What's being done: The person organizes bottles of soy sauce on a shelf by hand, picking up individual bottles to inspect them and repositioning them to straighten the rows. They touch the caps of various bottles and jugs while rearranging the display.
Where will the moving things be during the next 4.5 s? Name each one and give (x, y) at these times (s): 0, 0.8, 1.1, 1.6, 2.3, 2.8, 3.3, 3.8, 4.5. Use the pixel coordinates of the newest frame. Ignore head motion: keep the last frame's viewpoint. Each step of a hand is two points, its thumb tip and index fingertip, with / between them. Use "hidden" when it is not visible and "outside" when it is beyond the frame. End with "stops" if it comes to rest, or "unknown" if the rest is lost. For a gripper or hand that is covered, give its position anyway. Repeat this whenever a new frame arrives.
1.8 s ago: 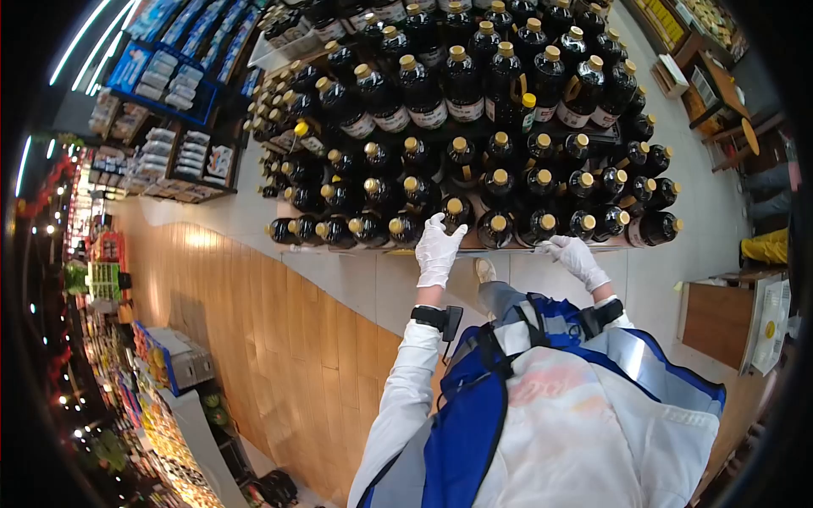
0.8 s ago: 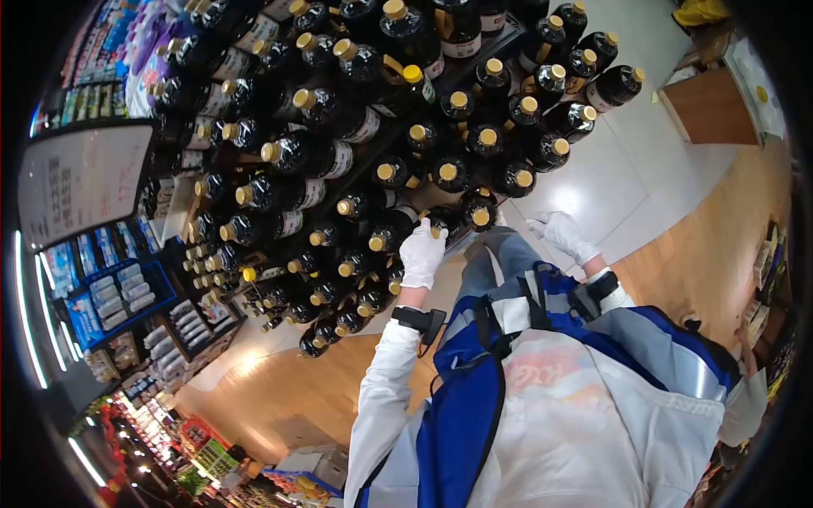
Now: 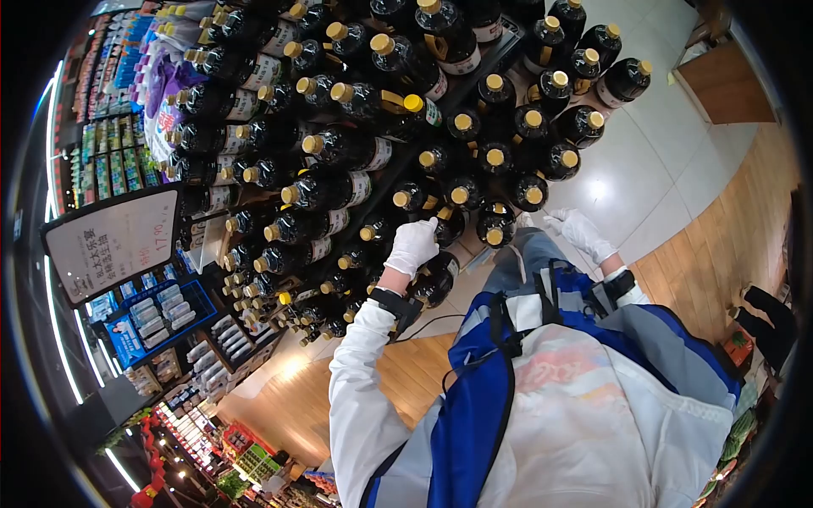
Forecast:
dark soy sauce bottle with gold cap: (624, 81) (624, 81) (624, 81) (624, 81) (624, 81) (624, 81) (621, 81) (621, 78) (652, 68)
left hand: (431, 240)/(432, 228) (446, 240)/(431, 226) (448, 244)/(425, 236) (504, 276)/(489, 284) (596, 67)/(581, 63) (599, 63)/(584, 50) (578, 26)/(565, 33) (615, 50)/(609, 57) (659, 106)/(632, 98)
right hand: (546, 221)/(549, 221) (543, 244)/(547, 244) (561, 254)/(565, 254) (605, 212)/(605, 211) (689, 161)/(686, 167) (677, 81)/(666, 60) (648, 72)/(634, 65) (647, 77)/(637, 68) (681, 57)/(674, 47)

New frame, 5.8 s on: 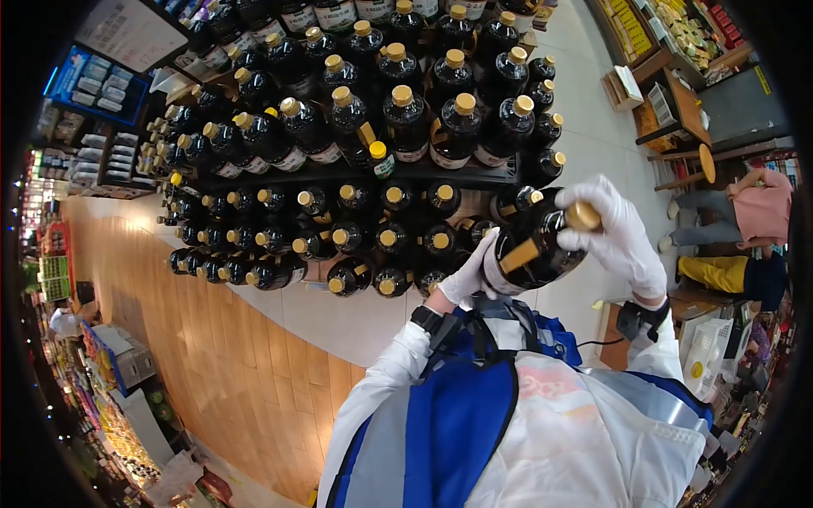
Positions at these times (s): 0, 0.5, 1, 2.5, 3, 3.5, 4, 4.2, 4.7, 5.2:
dark soy sauce bottle with gold cap: (536, 248) (527, 208) (497, 184) (490, 194) (487, 195) (498, 194) (593, 244) (582, 279) (532, 286) (511, 281)
left hand: (491, 230)/(514, 237) (473, 221)/(490, 220) (495, 245)/(490, 225) (489, 251)/(486, 236) (496, 249)/(490, 231) (503, 246)/(493, 228) (477, 245)/(470, 237) (477, 273)/(475, 277) (513, 323)/(500, 314) (495, 302)/(475, 295)
right hand: (561, 241)/(564, 202) (556, 177)/(564, 167) (511, 176)/(515, 166) (498, 182)/(505, 175) (493, 179)/(504, 171) (512, 179)/(522, 178) (639, 238)/(651, 243) (614, 276)/(624, 279) (547, 299)/(556, 287) (524, 295)/(531, 284)

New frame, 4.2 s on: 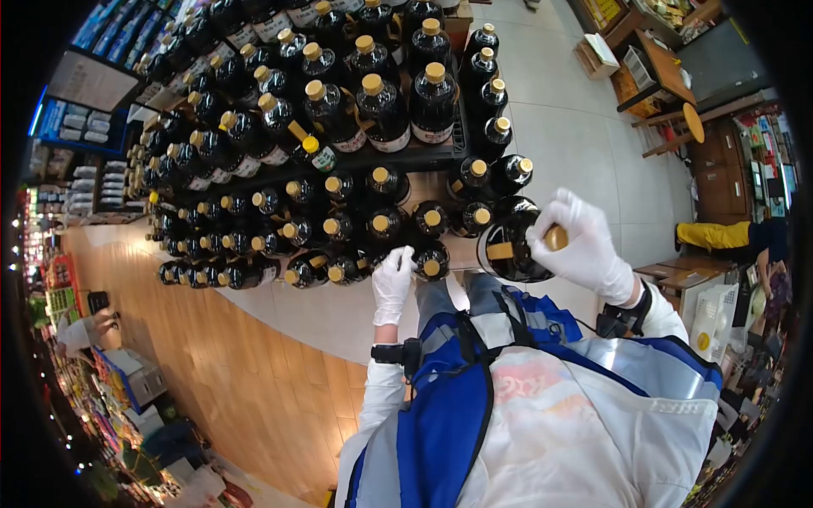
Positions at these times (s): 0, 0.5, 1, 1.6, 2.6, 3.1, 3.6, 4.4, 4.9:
dark soy sauce bottle with gold cap: (516, 244) (487, 261) (469, 258) (472, 259) stops
left hand: (410, 251)/(413, 255) (472, 303)/(460, 294) (445, 280)/(425, 275) (445, 262)/(421, 258) (407, 262)/(401, 257) (441, 230)/(425, 210) (444, 221)/(430, 208) (421, 244)/(403, 223) (432, 246)/(417, 229)
right hand: (533, 232)/(546, 234) (496, 272)/(505, 259) (476, 271)/(483, 258) (479, 272)/(487, 251) (476, 178)/(481, 168) (480, 227)/(477, 210) (479, 224)/(480, 207) (474, 179)/(474, 162) (507, 174)/(507, 157)

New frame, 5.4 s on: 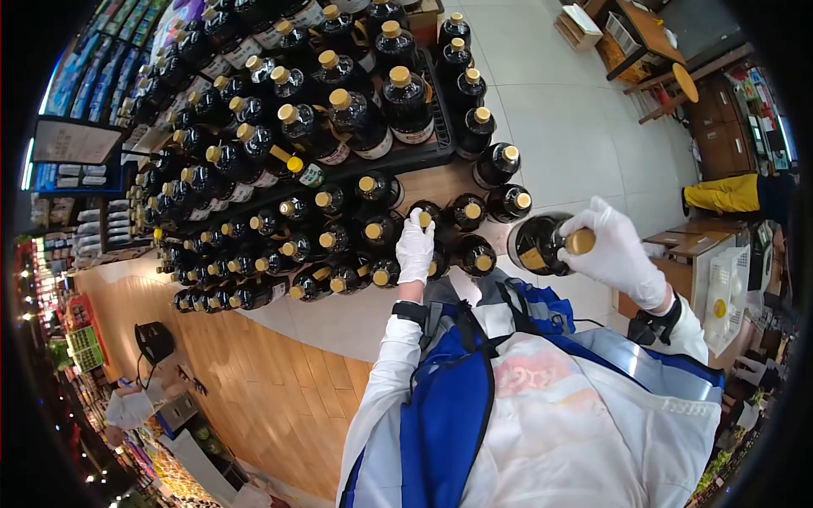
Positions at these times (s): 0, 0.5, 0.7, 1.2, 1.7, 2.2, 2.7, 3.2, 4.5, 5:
dark soy sauce bottle with gold cap: (544, 243) (517, 245) stops
dark soy sauce bottle with gold cap: (408, 104) (408, 104) (408, 104) (408, 104) (408, 104) (408, 104) (406, 105) (417, 117) (410, 166) (425, 168)
left hand: (433, 224)/(419, 211) (494, 268)/(481, 247) (488, 270)/(480, 250) (471, 266)/(463, 254) (428, 229)/(422, 209) (434, 224)/(422, 214) (434, 222)/(424, 211) (434, 217)/(419, 208) (447, 189)/(440, 185) (407, 247)/(406, 252)
right hand: (567, 253)/(573, 234) (531, 256)/(534, 248) (522, 250)/(525, 241) (516, 244)/(524, 227) (475, 219)/(463, 204) (477, 221)/(467, 210) (387, 92)/(416, 75) (400, 100)/(424, 88) (417, 154)/(406, 147) (434, 161)/(431, 144)

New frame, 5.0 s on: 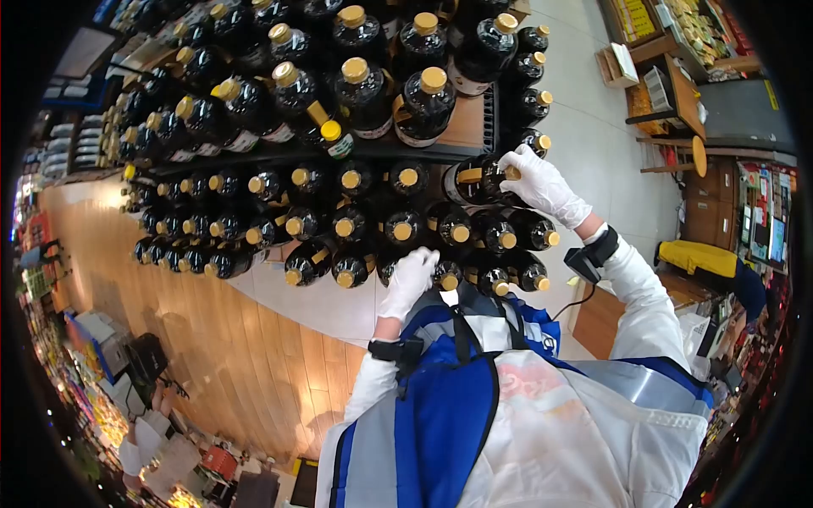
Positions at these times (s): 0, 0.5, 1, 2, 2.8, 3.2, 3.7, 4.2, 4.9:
dark soy sauce bottle with gold cap: (480, 182) (471, 190) (474, 191) (469, 190) (455, 188) stops
dark soy sauce bottle with gold cap: (424, 107) (424, 107) (424, 107) (424, 107) (424, 107) (423, 111) (490, 139) (511, 180) (497, 190)
left hand: (438, 260)/(433, 263) (461, 269)/(447, 276) (453, 279)/(443, 287) (468, 243)/(457, 230) (462, 248)/(440, 236) (450, 263)/(437, 247) (429, 268)/(414, 252) (474, 189)/(468, 182) (474, 190)/(470, 183)
right hand: (505, 187)/(509, 168) (502, 185)/(505, 166) (500, 186)/(503, 167) (487, 198)/(490, 181) (439, 126)/(456, 98) (425, 96)/(428, 74) (508, 114)/(530, 112) (536, 166)/(553, 166) (502, 185)/(517, 180)

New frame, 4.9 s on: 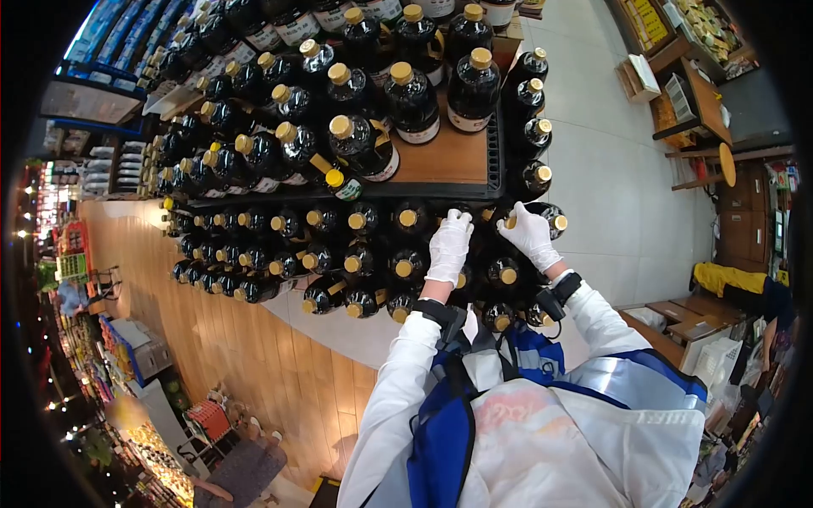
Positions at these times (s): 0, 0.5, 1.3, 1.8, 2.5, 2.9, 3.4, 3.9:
dark soy sauce bottle with gold cap: (500, 226) (499, 225) (497, 245) (497, 245) hidden hidden hidden hidden
left hand: (472, 228)/(468, 222) (475, 236)/(468, 213) (334, 389)/(335, 383) (300, 416)/(301, 410) (254, 341)/(258, 335) (239, 322)/(246, 319) (261, 288)/(266, 280) (357, 326)/(360, 317)
right hand: (500, 221)/(517, 215) (497, 226)/(518, 214) (418, 364)/(425, 356) (363, 369)/(370, 360) (298, 283)/(306, 277) (272, 280)/(281, 276) (371, 314)/(384, 315) (451, 317)/(463, 312)

